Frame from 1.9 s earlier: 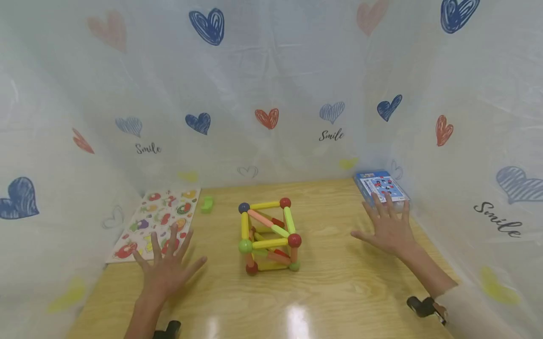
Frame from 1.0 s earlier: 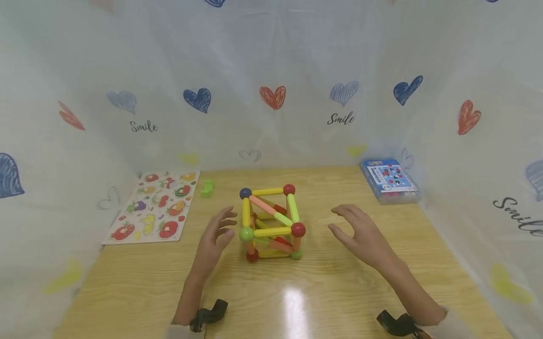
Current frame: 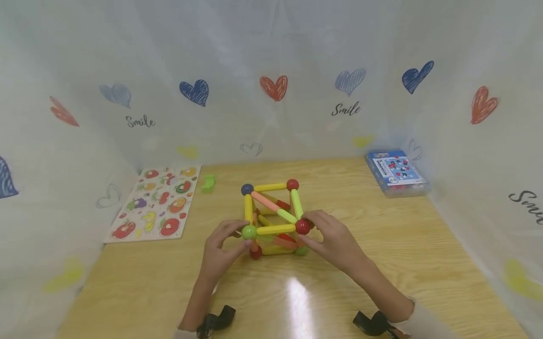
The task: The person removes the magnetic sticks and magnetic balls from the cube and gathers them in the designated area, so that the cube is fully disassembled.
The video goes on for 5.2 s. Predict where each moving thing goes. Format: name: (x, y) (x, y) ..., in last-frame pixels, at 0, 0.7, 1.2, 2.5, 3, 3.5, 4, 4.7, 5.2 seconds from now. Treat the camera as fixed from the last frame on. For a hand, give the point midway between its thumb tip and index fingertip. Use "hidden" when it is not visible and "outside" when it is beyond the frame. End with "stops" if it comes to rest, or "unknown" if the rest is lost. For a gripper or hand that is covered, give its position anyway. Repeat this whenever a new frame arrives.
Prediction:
red magnetic ball: (303, 227) (303, 226) (303, 226) (329, 220) (334, 203) (335, 203) (336, 203) (313, 175) (293, 168)
short green magnetic stick: (287, 216) (287, 216) (287, 216) (316, 210) (321, 196) (320, 204) stops
right hand: (298, 232) (298, 231) (296, 230) (316, 216) (320, 199) (320, 205) (322, 201) (310, 176) (293, 170)

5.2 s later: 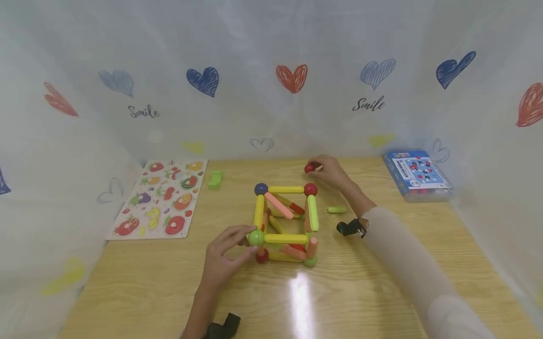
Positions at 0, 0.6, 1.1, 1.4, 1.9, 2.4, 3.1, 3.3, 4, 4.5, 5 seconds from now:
red magnetic ball: (309, 169) (295, 163) stops
long green magnetic stick: (313, 213) (313, 213) (313, 213) (313, 213) (313, 213) (313, 213) (328, 225) (336, 221) (347, 210) (330, 191) (317, 186)
right hand: (307, 169) (293, 165) (293, 163) (300, 158) (318, 170) (316, 220) (331, 225) (339, 223) (345, 208) (320, 188) (307, 193)

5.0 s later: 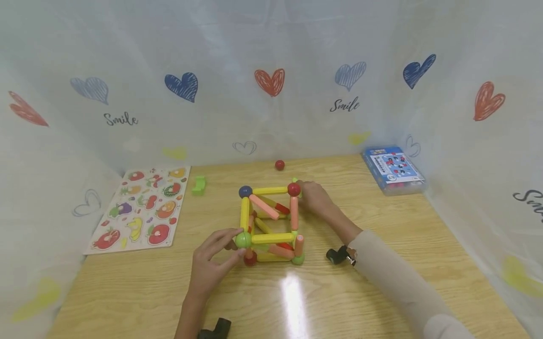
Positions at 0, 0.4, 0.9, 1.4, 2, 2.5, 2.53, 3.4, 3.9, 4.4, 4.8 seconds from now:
long yellow magnetic stick: (271, 238) (271, 238) (273, 237) (276, 253) (313, 193) (316, 181) (316, 180) (303, 188) stops
long pink magnetic stick: (264, 206) (264, 206) (264, 206) (264, 206) (264, 206) (264, 206) (264, 206) (264, 206) (264, 206) (264, 207) (281, 212)
right hand: (291, 193) (301, 188) (295, 229) (284, 252) (324, 200) (315, 182) (314, 182) (302, 197) (302, 185) (266, 218) (278, 217)

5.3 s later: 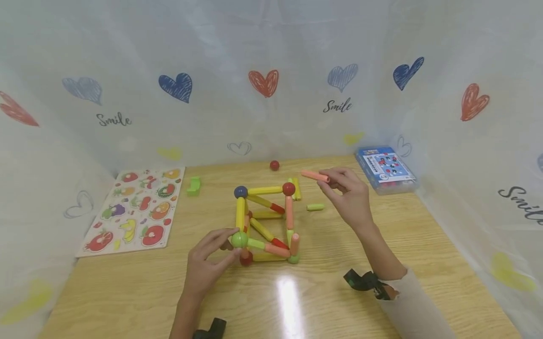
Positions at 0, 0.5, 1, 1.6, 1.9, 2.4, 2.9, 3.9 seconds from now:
long pink magnetic stick: (315, 176) (308, 183) (302, 187) stops
long pink magnetic stick: (294, 245) (294, 245) (294, 245) (294, 245) (300, 245) (320, 254) (316, 195) (306, 186)
right hand: (316, 181) (307, 186) (302, 194) (293, 224) (300, 247) (319, 260) (321, 198) (308, 194)

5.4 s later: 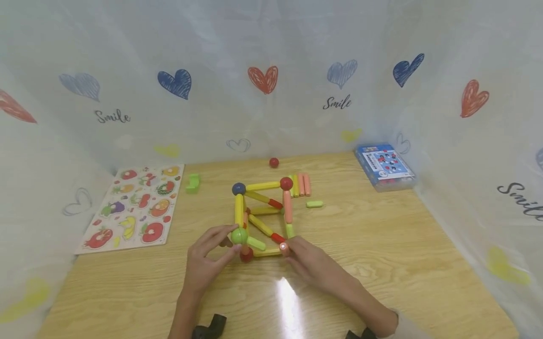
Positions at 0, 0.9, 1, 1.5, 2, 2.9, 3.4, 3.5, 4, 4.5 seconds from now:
long pink magnetic stick: (284, 249) (318, 180) (318, 178) (314, 182) stops
short green magnetic stick: (256, 243) (256, 243) (256, 243) (256, 243) (256, 243) (257, 244) (283, 238) (296, 229) (314, 215) (314, 209)
right hand: (282, 259) (318, 186) (318, 184) (316, 186) (314, 188) (258, 250) (286, 243) (297, 235) (315, 217) (316, 212)

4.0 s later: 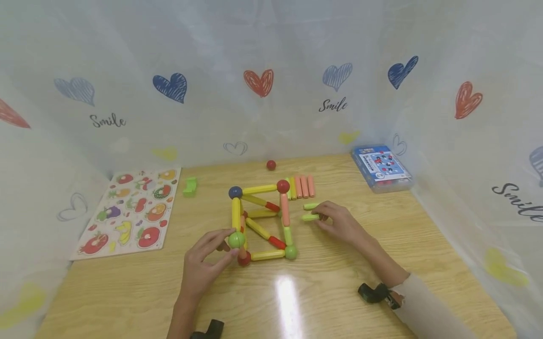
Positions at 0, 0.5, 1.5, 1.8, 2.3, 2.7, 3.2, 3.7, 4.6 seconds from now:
short green magnetic stick: (311, 206) (311, 206) (308, 205) (304, 202) stops
short green magnetic stick: (311, 218) (311, 212) (309, 210) (305, 207) stops
short green magnetic stick: (288, 236) (288, 236) (288, 236) (288, 236) (288, 236) (287, 233) (288, 235) (294, 233) (305, 214)
right hand: (312, 219) (313, 215) (309, 209) (304, 206) (297, 212) (286, 239) (287, 240) (292, 240) (306, 217)

